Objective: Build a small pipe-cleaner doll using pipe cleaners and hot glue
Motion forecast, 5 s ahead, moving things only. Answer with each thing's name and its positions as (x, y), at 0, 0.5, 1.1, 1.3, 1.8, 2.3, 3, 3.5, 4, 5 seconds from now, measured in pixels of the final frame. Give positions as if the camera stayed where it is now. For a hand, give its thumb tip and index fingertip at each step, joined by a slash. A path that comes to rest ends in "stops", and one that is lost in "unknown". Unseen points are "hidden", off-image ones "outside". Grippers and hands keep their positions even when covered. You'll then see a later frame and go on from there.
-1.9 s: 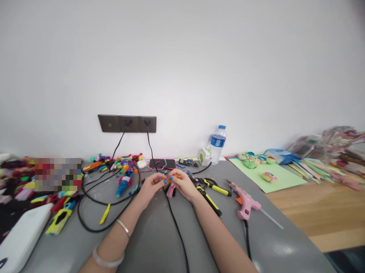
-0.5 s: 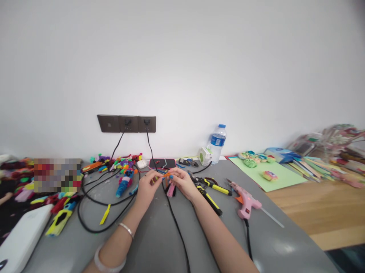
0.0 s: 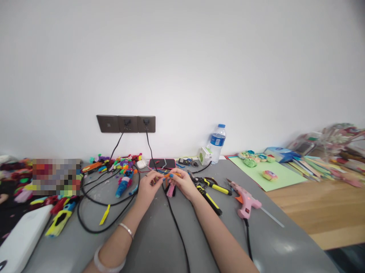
left hand: (162, 178)/(164, 179) (162, 180)/(165, 179) (165, 178)/(165, 176) (166, 178)/(166, 176) (163, 176)/(160, 174) (162, 174)/(159, 174) (164, 176)/(162, 174) (168, 181)/(166, 178) stops

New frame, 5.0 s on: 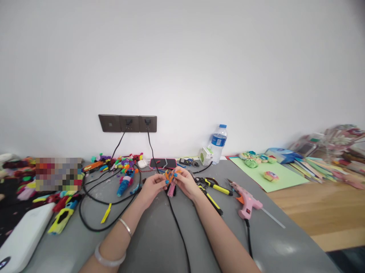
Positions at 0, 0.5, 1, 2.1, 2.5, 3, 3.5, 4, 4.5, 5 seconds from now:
right hand: (174, 174)/(175, 173) (173, 175)/(174, 174) (171, 175)/(174, 175) (170, 176)/(170, 173) (170, 177)/(171, 175) (171, 176)/(170, 175) (171, 175)/(169, 175) (171, 174)/(169, 175) (171, 175)/(169, 175) (169, 177)/(172, 181)

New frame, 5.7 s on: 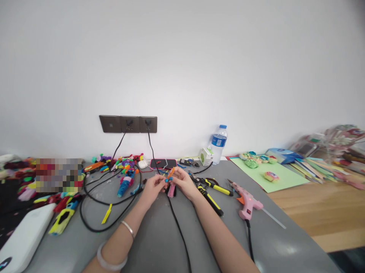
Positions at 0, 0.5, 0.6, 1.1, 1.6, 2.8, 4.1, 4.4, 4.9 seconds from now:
left hand: (169, 180)/(168, 182) (170, 183)/(170, 188) (170, 183)/(170, 187) (171, 184)/(172, 185) (171, 185)/(172, 184) (168, 179)/(168, 176) (166, 177)/(164, 176) (167, 182)/(166, 181) (165, 183)/(167, 181)

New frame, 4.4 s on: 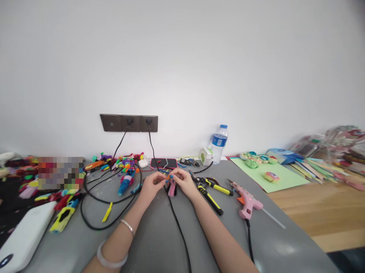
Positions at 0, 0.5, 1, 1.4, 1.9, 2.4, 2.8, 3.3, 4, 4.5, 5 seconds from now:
left hand: (167, 181)/(166, 180) (165, 182)/(167, 180) (167, 183)/(168, 189) (170, 180)/(168, 187) (169, 178)/(168, 188) (170, 179)/(172, 185) (169, 179)/(169, 179) (163, 172)/(163, 173) (169, 179)/(169, 177) (168, 176)/(166, 176) (163, 174)/(161, 171)

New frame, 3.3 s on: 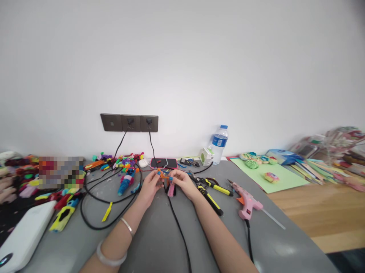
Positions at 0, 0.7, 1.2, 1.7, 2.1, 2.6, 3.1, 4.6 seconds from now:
orange pipe cleaner: (165, 175) (168, 176) (168, 176) (167, 174) (169, 173) (167, 176) (170, 172) (228, 218)
left hand: (163, 172)/(163, 173) (169, 179)/(169, 177) (168, 176)/(166, 176) (163, 174)/(161, 171) (166, 176)/(164, 173) (167, 176)/(166, 178) (167, 175)/(167, 178) unknown
right hand: (169, 178)/(171, 179) (170, 176)/(169, 173) (172, 174)/(172, 175) (172, 174)/(171, 173) (173, 172)/(172, 172) (171, 174)/(169, 171) (177, 168)/(174, 168) (185, 173)/(177, 175)

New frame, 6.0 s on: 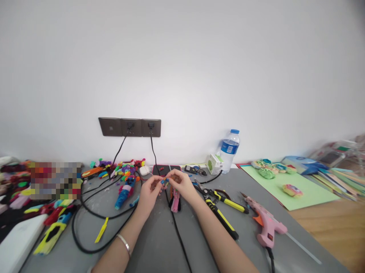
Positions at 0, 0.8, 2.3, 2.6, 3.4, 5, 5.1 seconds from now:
left hand: (164, 182)/(164, 181) (165, 183)/(165, 182) (160, 181)/(161, 181) (157, 177)/(153, 172) (163, 183)/(163, 182) (158, 179)/(155, 177) (159, 179)/(156, 178)

